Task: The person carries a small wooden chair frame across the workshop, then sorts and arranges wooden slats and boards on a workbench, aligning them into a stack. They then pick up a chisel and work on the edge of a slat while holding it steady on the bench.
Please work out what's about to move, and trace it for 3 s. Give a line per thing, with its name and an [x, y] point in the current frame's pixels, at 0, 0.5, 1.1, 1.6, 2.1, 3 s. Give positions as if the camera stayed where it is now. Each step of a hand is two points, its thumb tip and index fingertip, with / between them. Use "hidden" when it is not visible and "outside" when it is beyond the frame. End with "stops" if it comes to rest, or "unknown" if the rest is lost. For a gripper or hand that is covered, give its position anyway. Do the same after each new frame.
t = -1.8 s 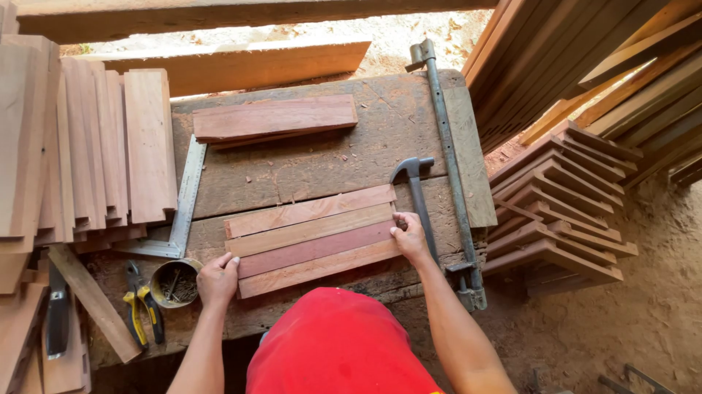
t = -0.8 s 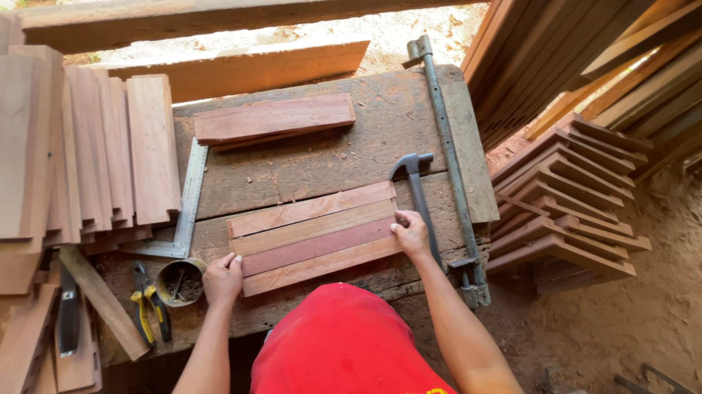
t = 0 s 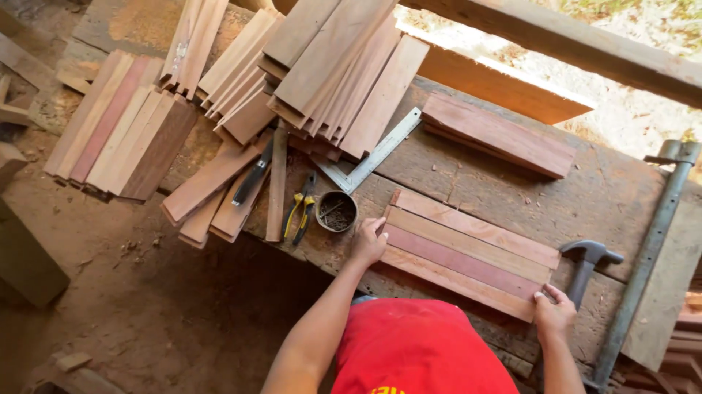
left hand: [384, 235]/[383, 220] [395, 219]/[394, 202] [389, 220]/[391, 205] [382, 221]/[385, 208] [376, 222]/[377, 206] [373, 259]/[378, 238]
right hand: [541, 296]/[550, 287] [543, 282]/[554, 266] [543, 284]/[553, 266] [541, 282]/[553, 265] [541, 294]/[554, 279] [508, 330]/[535, 315]

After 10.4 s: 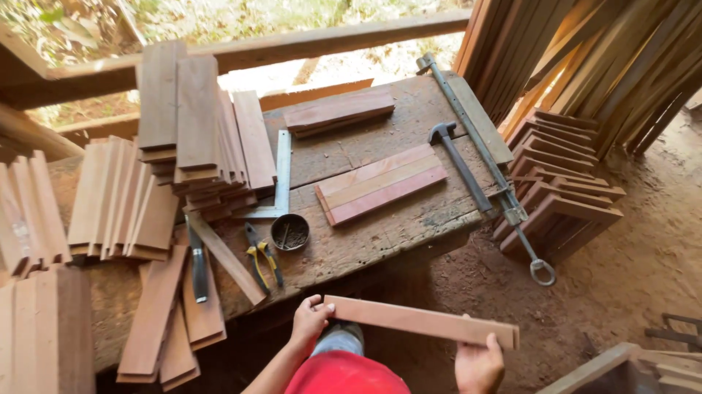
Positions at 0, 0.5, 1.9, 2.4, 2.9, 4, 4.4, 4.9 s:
plain pink wooden slat: [420, 321] [410, 239] [396, 208] [400, 210] [397, 210] stops
left hand: [329, 308]/[320, 298] [341, 252]/[334, 248] [350, 232]/[332, 233] [350, 235]/[333, 232] [342, 237]/[335, 233] [326, 227]/[326, 231] [334, 232]/[328, 226] [349, 244]/[328, 229]
right hand: [493, 337]/[485, 324] [470, 234]/[483, 224] [446, 190]/[448, 177] [444, 192]/[447, 180] [447, 191]/[446, 181] [444, 190]/[445, 181] stops

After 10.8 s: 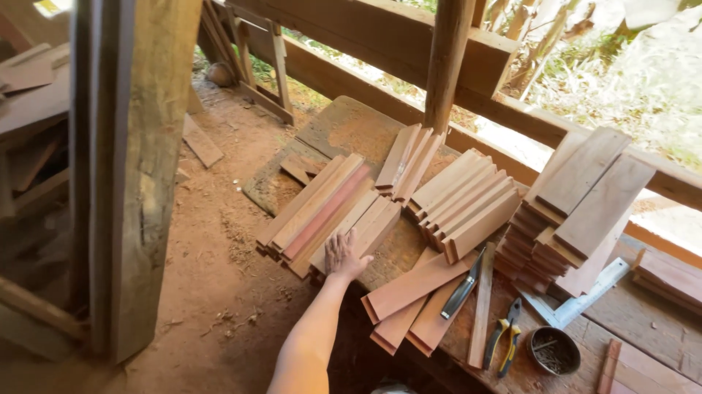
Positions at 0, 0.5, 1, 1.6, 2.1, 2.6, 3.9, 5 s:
pale pink grained slat: [661, 372] [661, 372] [661, 372] [661, 372] [661, 372] [661, 372] [661, 372] outside
tan wooden slat: [642, 384] [642, 384] [642, 384] [642, 384] [642, 384] [642, 384] outside outside
wooden board with mortise holes: [371, 232] [381, 236] [466, 318] outside outside outside outside outside
left hand: [371, 258]/[353, 233] [373, 257]/[364, 241] [453, 315]/[463, 327] outside outside outside outside outside

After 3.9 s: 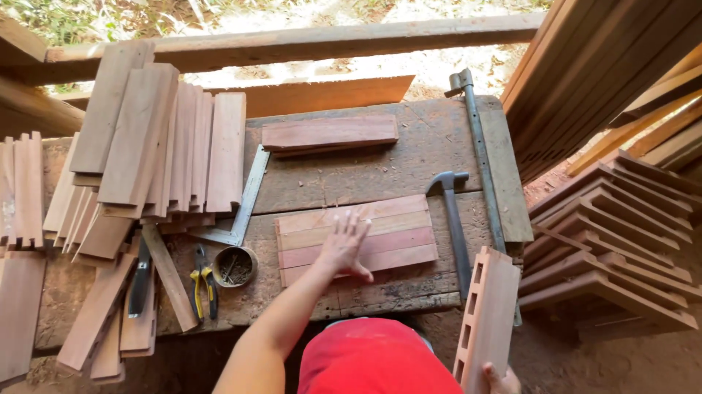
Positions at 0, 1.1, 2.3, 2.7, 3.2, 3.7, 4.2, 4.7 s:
pale pink grained slat: [351, 213] [335, 231] [328, 231] stops
tan wooden slat: [367, 229] [326, 248] stops
reddish wooden slat: [367, 245] [331, 264] stops
plain pink wooden slat: [371, 263] [342, 281] stops
wooden board with mortise holes: [487, 323] [454, 294] [438, 251] [438, 251] [438, 251] [447, 249] stops
dark claw hammer: [454, 223] [454, 223] [461, 226] [466, 184] [471, 172] stops
left hand: [375, 278]/[368, 216] [375, 277]/[378, 219] [344, 305]/[321, 265] [338, 296]/[319, 264] [338, 296]/[321, 264] [338, 297]/[323, 265] [296, 296]/[268, 285] [284, 295]/[263, 293]
right hand: [487, 364]/[489, 357] [459, 325]/[473, 309] [471, 285]/[486, 256] [490, 224]/[498, 217] [434, 258]/[453, 233] [432, 293]/[471, 268] [413, 288]/[429, 268] [411, 279]/[423, 258]

